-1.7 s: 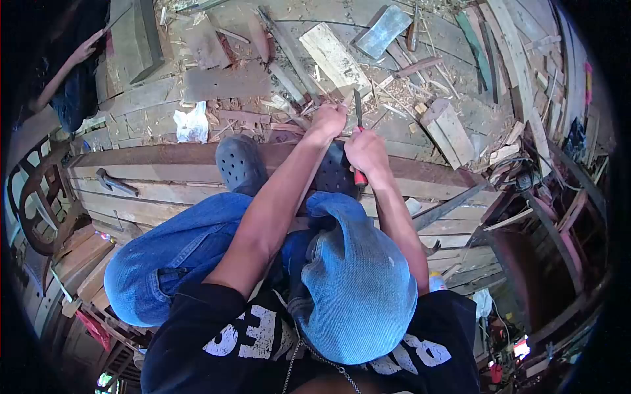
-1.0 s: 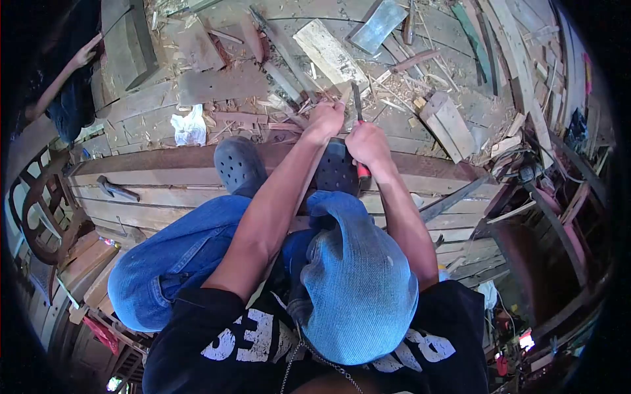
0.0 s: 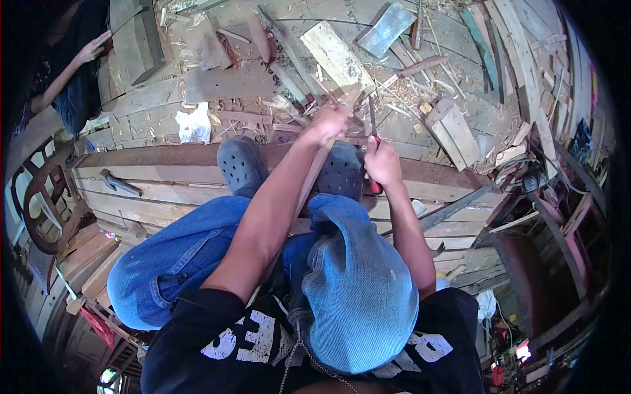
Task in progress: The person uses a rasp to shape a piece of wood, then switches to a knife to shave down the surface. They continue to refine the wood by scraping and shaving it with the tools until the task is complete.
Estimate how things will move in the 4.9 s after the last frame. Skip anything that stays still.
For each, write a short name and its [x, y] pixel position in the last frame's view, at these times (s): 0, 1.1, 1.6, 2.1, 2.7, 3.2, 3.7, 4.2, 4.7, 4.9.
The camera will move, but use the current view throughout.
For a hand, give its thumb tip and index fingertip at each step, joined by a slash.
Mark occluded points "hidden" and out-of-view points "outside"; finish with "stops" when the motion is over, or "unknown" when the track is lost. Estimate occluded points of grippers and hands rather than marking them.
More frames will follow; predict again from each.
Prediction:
red-handled knife: [375, 140] [369, 130] [370, 133] [368, 132] [358, 131] stops
long thin wooden strip: [311, 179] [308, 179] [311, 187] stops
left hand: [343, 104]/[347, 118] [345, 98]/[351, 119] [353, 102]/[342, 113] [348, 113]/[342, 113] [351, 114]/[345, 114] [351, 109]/[342, 111] [347, 110]/[343, 110] [352, 110]/[343, 114] stops
right hand: [372, 139]/[373, 152] [364, 128]/[365, 145] [368, 130]/[368, 140] [367, 128]/[365, 137] [351, 129]/[352, 137] [349, 129]/[357, 134] [354, 127]/[360, 130] [356, 135]/[356, 140] [350, 115]/[358, 125] [356, 128]/[354, 133]

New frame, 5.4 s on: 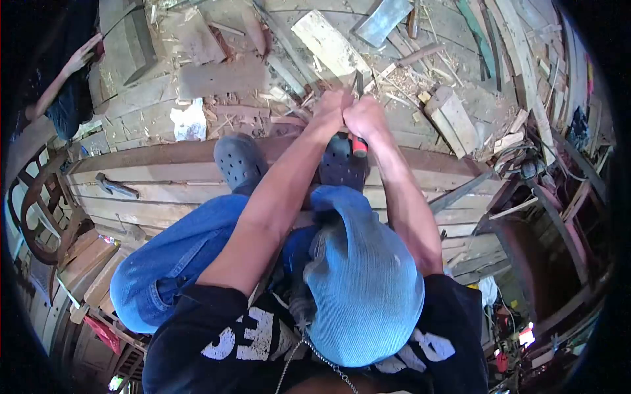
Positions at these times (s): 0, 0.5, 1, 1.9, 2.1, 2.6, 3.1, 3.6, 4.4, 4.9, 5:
red-handled knife: [360, 108] [374, 113] [362, 113] [378, 122] [367, 120] [357, 112] [357, 111] [377, 115] [364, 106] [370, 108] [367, 111]
long thin wooden strip: [311, 180] [314, 180] [312, 182] [306, 170] [305, 172] [305, 171] [303, 171] [308, 165] [309, 171] stops
left hand: [357, 102]/[346, 103] [347, 100]/[337, 97] [355, 107]/[344, 102] [348, 93]/[334, 107] [348, 91]/[339, 112] [346, 88]/[337, 111] [347, 92]/[341, 111] [354, 83]/[346, 104] [352, 80]/[341, 101] [353, 82]/[342, 99] [350, 79]/[345, 107]
right hand: [350, 104]/[353, 121] [369, 107]/[365, 118] [354, 105]/[355, 125] [376, 115]/[371, 128] [366, 112]/[361, 134] [349, 109]/[350, 122] [348, 103]/[352, 114] [374, 105]/[374, 118] [361, 100]/[363, 107] [366, 98]/[367, 112] [366, 100]/[365, 115]

